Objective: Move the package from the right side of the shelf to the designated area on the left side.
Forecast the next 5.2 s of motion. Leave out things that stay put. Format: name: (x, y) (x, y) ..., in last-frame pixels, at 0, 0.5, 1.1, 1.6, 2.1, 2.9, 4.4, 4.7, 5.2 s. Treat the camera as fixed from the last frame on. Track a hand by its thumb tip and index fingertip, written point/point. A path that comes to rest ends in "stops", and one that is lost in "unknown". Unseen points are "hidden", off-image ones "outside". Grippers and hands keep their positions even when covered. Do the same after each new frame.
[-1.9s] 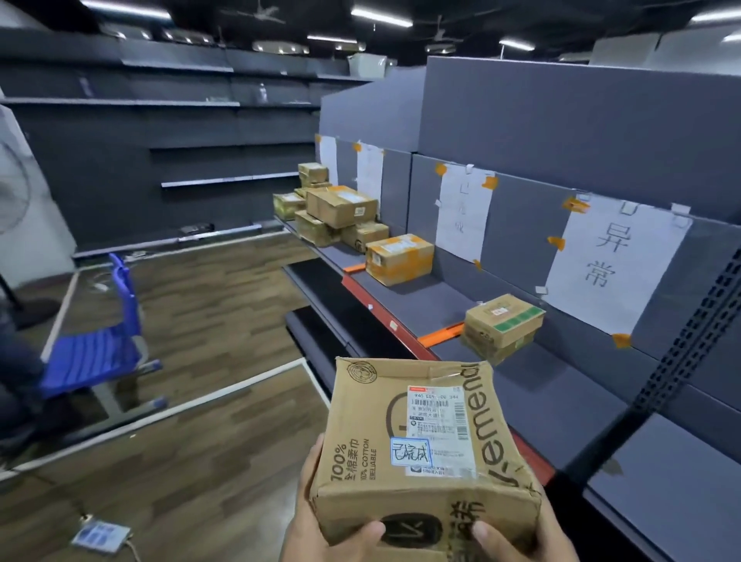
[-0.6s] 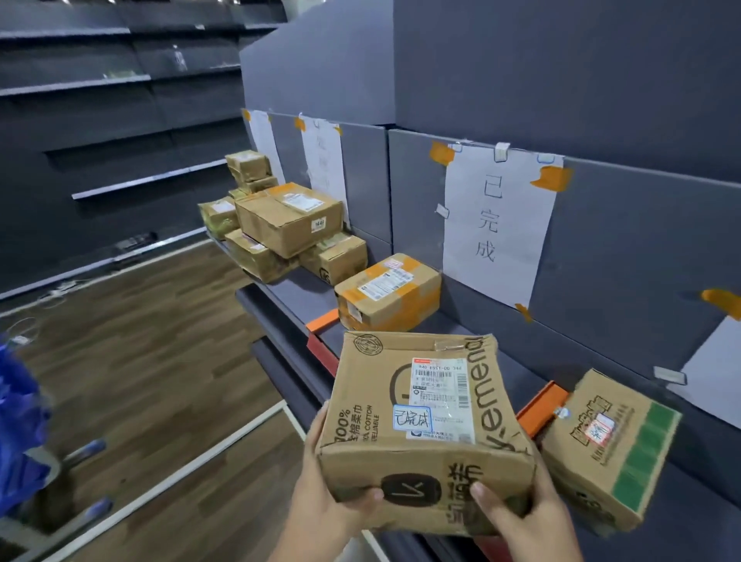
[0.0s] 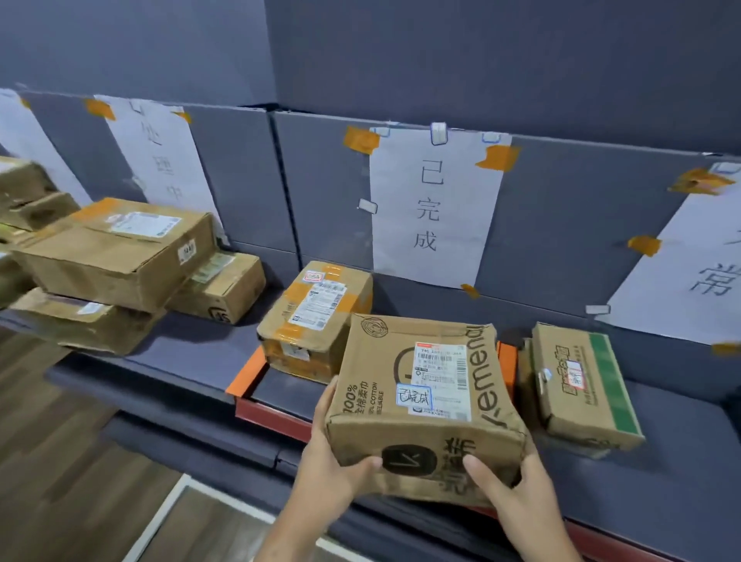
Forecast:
large printed cardboard box: (425, 406) (421, 386) (408, 357) (409, 339) (410, 333) (405, 335) hidden hidden hidden
left hand: (376, 462)/(339, 381) (372, 437)/(345, 362) (360, 409)/(351, 380) (344, 373)/(339, 379) (349, 378)/(344, 371) (370, 421)/(374, 380) outside outside outside
right hand: (461, 465)/(488, 415) (444, 443)/(477, 397) (431, 417)/(465, 372) (432, 394)/(458, 372) (432, 383)/(458, 365) (432, 446)/(469, 417) outside unknown

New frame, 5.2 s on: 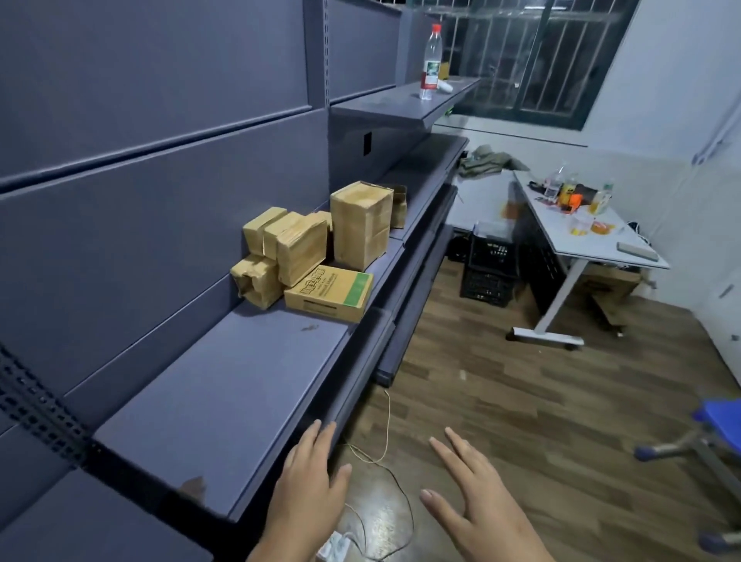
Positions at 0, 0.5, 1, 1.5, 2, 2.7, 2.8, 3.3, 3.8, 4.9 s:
flat square box with white label: (302, 249) (302, 249) (302, 249) (302, 249) (302, 249) (302, 249) (303, 247) (318, 265) (320, 280) (321, 286)
left hand: (346, 457)/(329, 415) (352, 399)/(337, 370) (406, 327)/(385, 308) (410, 300)/(391, 285) (339, 287)/(323, 279) (292, 231)/(268, 225) (293, 233)/(280, 226) (325, 277)/(313, 270) (325, 274)/(319, 267) (297, 237)/(286, 232)
right hand: (431, 497)/(429, 432) (435, 391)/(426, 362) (487, 306)/(454, 296) (489, 298)/(474, 285) (411, 293)/(407, 268) (356, 261)/(347, 248) (351, 248)/(341, 238) (353, 229)/(333, 233) (349, 262)/(341, 254) (350, 266)/(342, 252)

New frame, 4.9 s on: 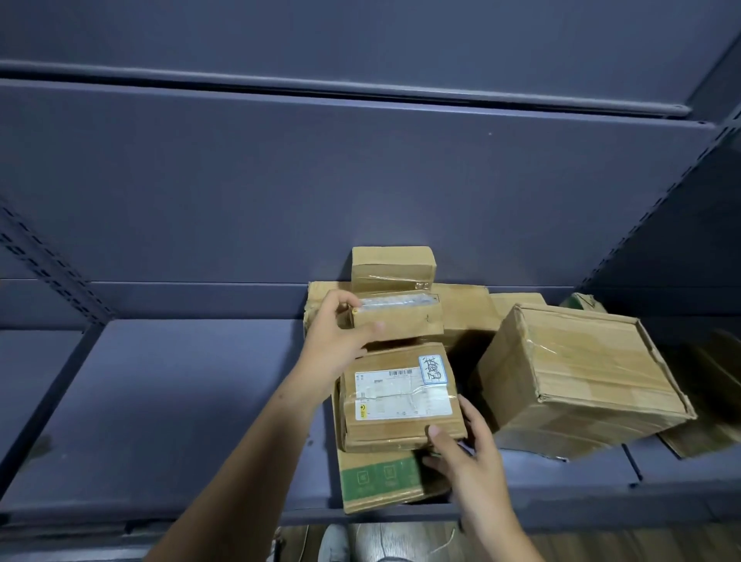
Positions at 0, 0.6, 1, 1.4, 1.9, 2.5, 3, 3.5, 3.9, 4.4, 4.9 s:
flat square box with white label: (401, 395) (408, 396) (406, 394) (403, 389) (397, 390) (400, 402) (333, 434) (123, 561) outside outside outside
small box with blue sticker: (397, 315) (366, 343) (352, 351) (331, 344) (326, 345) (267, 401) outside outside hidden hidden hidden
left hand: (382, 321)/(365, 304) (359, 360)/(332, 310) (352, 374)/(317, 313) (319, 352)/(287, 314) (320, 351)/(289, 318) (263, 420)/(221, 379) outside outside unknown
right hand: (428, 433)/(449, 399) (432, 416)/(457, 383) (435, 412)/(453, 373) (425, 401)/(445, 364) (409, 413)/(435, 369) (439, 424)/(453, 380) (375, 456)/(386, 402) outside/(158, 515) outside outside outside

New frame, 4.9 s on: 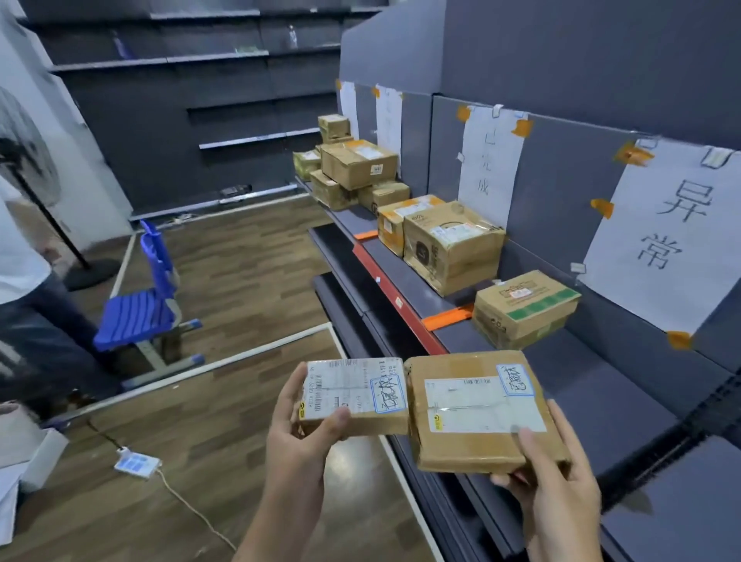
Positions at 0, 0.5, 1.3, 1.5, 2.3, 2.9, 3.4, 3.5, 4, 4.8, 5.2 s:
flat square box with white label: (483, 410) (476, 326) (447, 227) (456, 215) (457, 204) (454, 216) (449, 212) (450, 214) (448, 216) (448, 216) hidden
small box with blue sticker: (353, 396) (368, 308) (379, 204) (395, 189) (428, 178) (450, 191) (459, 194) (457, 192) (456, 193) (456, 193) hidden
left hand: (355, 418)/(312, 363) (372, 323)/(338, 290) (374, 208)/(362, 196) (390, 194)/(378, 181) (422, 179)/(423, 167) (441, 190)/(446, 172) (446, 191)/(455, 175) (443, 192)/(450, 173) (413, 198)/(424, 190) (436, 272)/(473, 273) (455, 343)/(502, 361)
right hand: (514, 430)/(539, 396) (496, 334)/(519, 312) (458, 226)/(479, 214) (467, 216)/(488, 204) (460, 206)/(479, 200) (441, 222)/(474, 212) (442, 219)/(462, 206) (443, 219)/(472, 209) (435, 218)/(457, 212) (423, 304)/(473, 318) (410, 389)/(462, 419)

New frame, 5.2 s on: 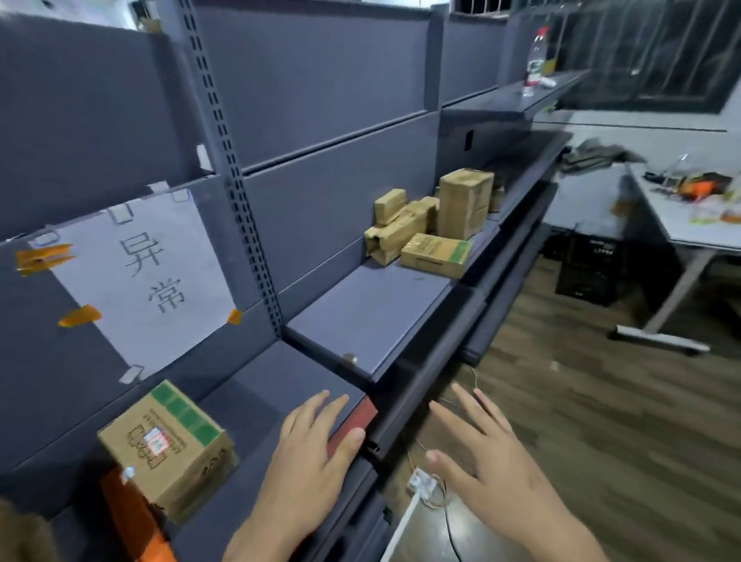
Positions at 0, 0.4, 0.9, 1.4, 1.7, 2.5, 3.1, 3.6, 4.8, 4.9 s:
small box with red sticker: (390, 205) (390, 205) (390, 205) (390, 205) (390, 205) (390, 205) (391, 202) (394, 205) (386, 227) (386, 226)
flat box with green stripe: (435, 255) (435, 255) (435, 255) (435, 255) (435, 255) (435, 255) (438, 253) (444, 238) (453, 241) (453, 242)
left hand: (355, 422)/(346, 387) (387, 351)/(382, 331) (405, 293)/(401, 281) (431, 267)/(422, 257) (461, 237)/(446, 230) (423, 211)/(406, 209) (392, 192)/(382, 197) (400, 204)/(387, 197) (397, 224)/(369, 221) (397, 223)/(368, 221)
right hand: (430, 450)/(426, 398) (447, 378)/(451, 347) (458, 311)/(466, 293) (488, 271)/(484, 261) (522, 236)/(500, 236) (484, 245)/(477, 230) (453, 274)/(445, 262) (467, 246)/(453, 231) (470, 239)/(466, 228) unknown

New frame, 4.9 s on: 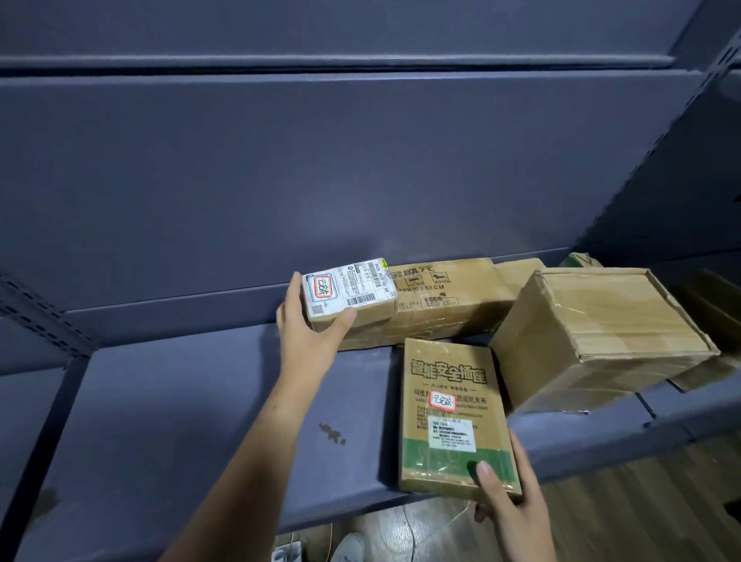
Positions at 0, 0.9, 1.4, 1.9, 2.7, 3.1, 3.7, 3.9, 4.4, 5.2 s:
small box with red sticker: (350, 293) (334, 314) (318, 393) outside hidden hidden hidden hidden hidden hidden
flat box with green stripe: (455, 416) (442, 423) (459, 432) (385, 503) outside outside hidden hidden hidden hidden
left hand: (349, 312)/(297, 272) (324, 325)/(286, 282) (316, 425)/(258, 375) outside unknown

